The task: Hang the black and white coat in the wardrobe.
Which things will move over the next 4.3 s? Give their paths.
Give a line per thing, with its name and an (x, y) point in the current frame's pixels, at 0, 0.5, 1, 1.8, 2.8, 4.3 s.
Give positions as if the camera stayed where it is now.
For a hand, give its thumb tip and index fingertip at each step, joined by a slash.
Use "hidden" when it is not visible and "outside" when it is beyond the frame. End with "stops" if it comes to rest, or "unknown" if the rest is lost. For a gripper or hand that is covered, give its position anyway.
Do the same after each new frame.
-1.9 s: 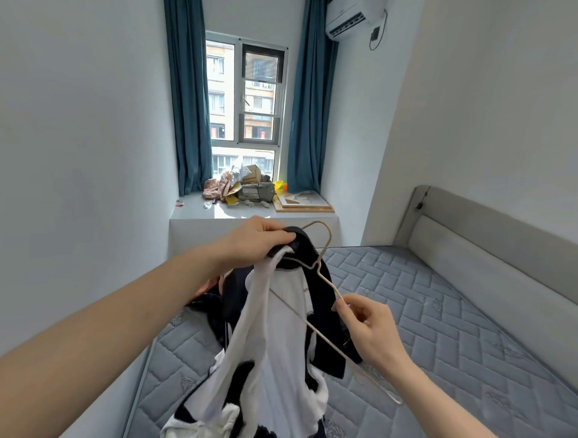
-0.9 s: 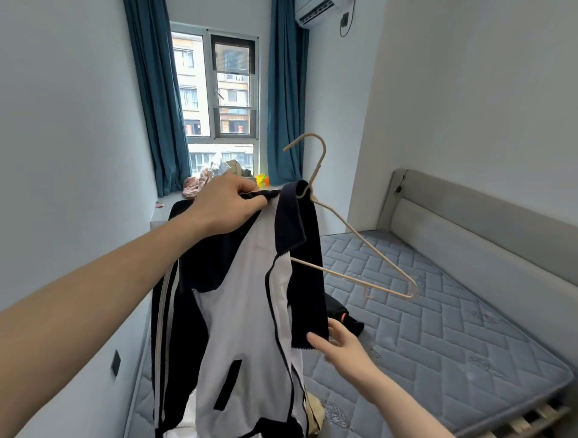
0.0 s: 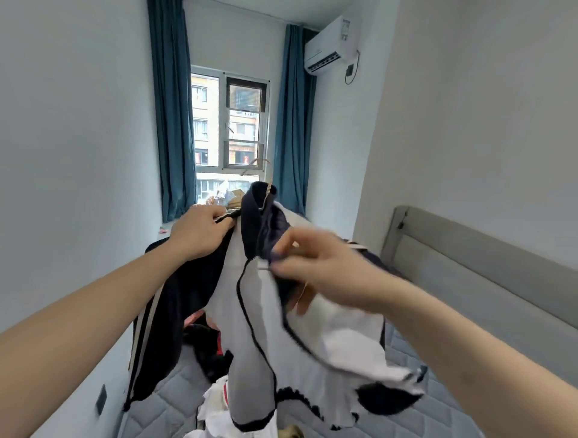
black and white coat: (271, 321) (282, 315) (352, 357) outside hidden hidden
pale peach hanger: (267, 194) (286, 203) (382, 223) outside hidden hidden
left hand: (231, 216)/(220, 229) (253, 209)/(242, 224) (353, 239)/(345, 256) outside unknown
right hand: (272, 266)/(274, 262) (364, 256)/(363, 241) (449, 299)/(455, 323) outside unknown

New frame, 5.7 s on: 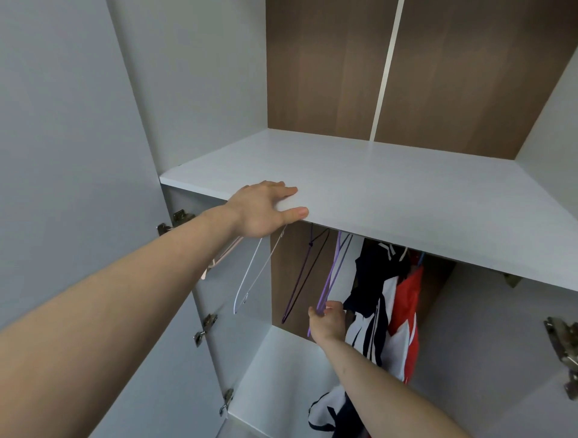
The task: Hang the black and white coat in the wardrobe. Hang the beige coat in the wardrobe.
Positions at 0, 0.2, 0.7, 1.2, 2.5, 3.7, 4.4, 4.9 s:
light purple hanger: (331, 275) (335, 271) (326, 280) (282, 329) hidden hidden hidden hidden
left hand: (305, 207)/(294, 186) (306, 207)/(294, 186) (305, 206)/(295, 186) (219, 350)/(232, 312) unknown
right hand: (312, 306)/(324, 306) (322, 309)/(318, 308) (311, 314)/(308, 319) (239, 379)/(243, 387) unknown

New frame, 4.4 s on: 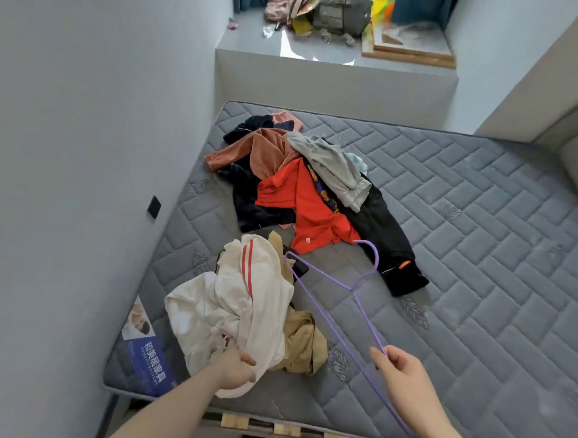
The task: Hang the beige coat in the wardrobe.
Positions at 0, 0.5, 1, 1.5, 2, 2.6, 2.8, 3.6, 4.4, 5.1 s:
light purple hanger: (343, 316) (354, 322) (369, 293) (456, 146) hidden outside outside hidden outside outside
beige coat with red stripes: (233, 312) (236, 305) (212, 327) (304, 313) (338, 381) (339, 395) (336, 388) (274, 358) (269, 376) (254, 355)
left hand: (257, 375)/(258, 363) (259, 321)/(256, 317) (179, 207)/(169, 204) (265, 96)/(261, 71) (250, 358)/(268, 285) (226, 398)/(242, 373) (162, 313)/(197, 259) (207, 274)/(347, 120) (68, 248)/(109, 286) outside/(4, 312)
right hand: (369, 352)/(386, 373) (371, 386)/(383, 414) (341, 434)/(372, 402) (368, 361)/(418, 390) (479, 250)/outside outside (516, 326)/outside (443, 371)/outside outside (522, 351)/outside

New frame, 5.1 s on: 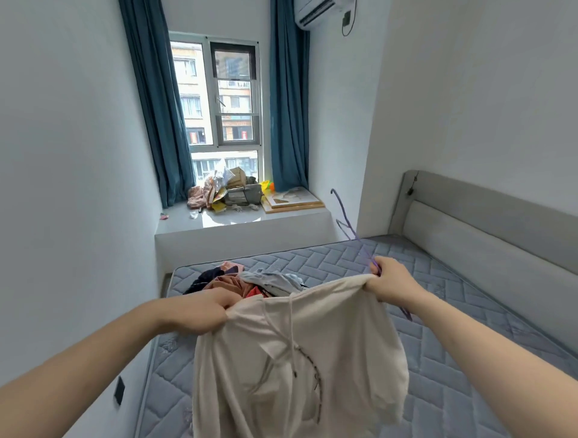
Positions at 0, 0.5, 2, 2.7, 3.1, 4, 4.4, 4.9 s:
light purple hanger: (357, 242) (321, 224) (298, 307) (310, 279) (314, 272) (308, 219) (269, 213) (259, 259)
beige coat with red stripes: (298, 361) (273, 358) (245, 333) (271, 321) (253, 326) (232, 303) (235, 325) (243, 335)
left hand: (217, 321)/(227, 323) (266, 308)/(266, 323) (249, 211)/(258, 222) (273, 243)/(277, 241) (261, 229)/(248, 229) (239, 188)/(222, 197) (204, 193)/(169, 202) (187, 229)/(162, 230)
right hand: (369, 281)/(379, 275) (336, 253)/(334, 249) (332, 317)/(329, 345) (338, 297)/(350, 332) (345, 294)/(345, 297) (272, 337)/(271, 340) (305, 303)/(309, 329) (348, 228)/(346, 248)

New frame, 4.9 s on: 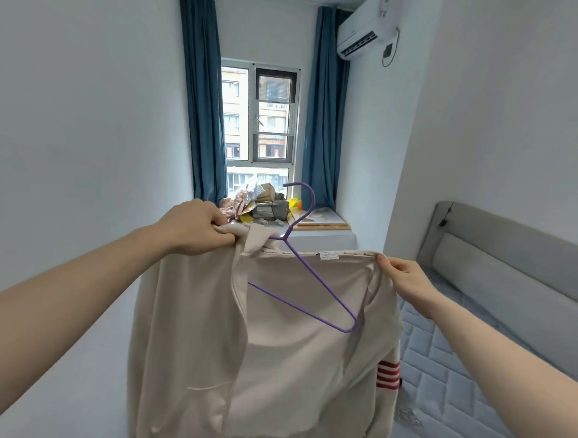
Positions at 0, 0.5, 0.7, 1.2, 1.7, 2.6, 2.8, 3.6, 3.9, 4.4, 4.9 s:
light purple hanger: (289, 271) (266, 211) (280, 205) (286, 212) (282, 218) (357, 202) (393, 213) outside outside outside hidden
beige coat with red stripes: (266, 343) (274, 296) (274, 294) (267, 292) (281, 300) (342, 292) (387, 303) outside outside outside hidden
left hand: (226, 235)/(205, 233) (208, 198)/(199, 212) (223, 193)/(216, 203) (231, 197)/(228, 203) (260, 212)/(243, 223) (346, 213)/(343, 188) (427, 238)/(393, 220) outside outside outside unknown
right hand: (378, 251)/(374, 271) (336, 226)/(355, 251) (326, 257)/(322, 258) (347, 226)/(346, 239) (334, 233)/(350, 248) (392, 244)/(405, 259) (426, 252)/(441, 270) outside outside unknown

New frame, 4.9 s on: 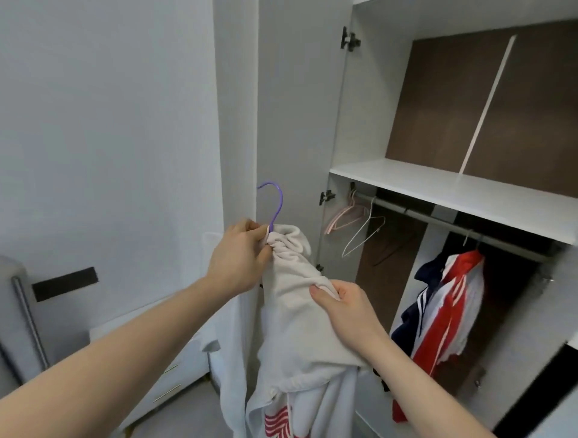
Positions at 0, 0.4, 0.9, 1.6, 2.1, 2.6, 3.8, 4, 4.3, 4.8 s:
light purple hanger: (272, 226) (356, 234) (415, 242) (424, 270) (428, 267) (446, 238) stops
beige coat with red stripes: (289, 339) (345, 305) (378, 292) (396, 302) (413, 299) (409, 263) (423, 275) (410, 273) stops
dark purple wire hanger: (395, 242) (395, 242) (395, 242) (395, 242) (395, 242) (398, 240) (394, 233) (393, 228) (379, 240) (294, 280)
left hand: (269, 244)/(273, 241) (334, 253)/(337, 231) (330, 213)/(336, 201) (371, 212)/(377, 204) (393, 261)/(401, 255) (382, 261)/(389, 260) (372, 237)/(383, 237) (377, 232)/(386, 231) (357, 252)/(368, 253) (265, 302)/(279, 300)
right hand: (313, 287)/(340, 303) (368, 284)/(364, 297) (396, 273)/(391, 284) (411, 295)/(409, 302) (423, 298)/(419, 301) (429, 266)/(422, 272) (412, 278)/(427, 277) (406, 278)/(422, 274) (393, 285)/(403, 279) (305, 310)/(303, 308)

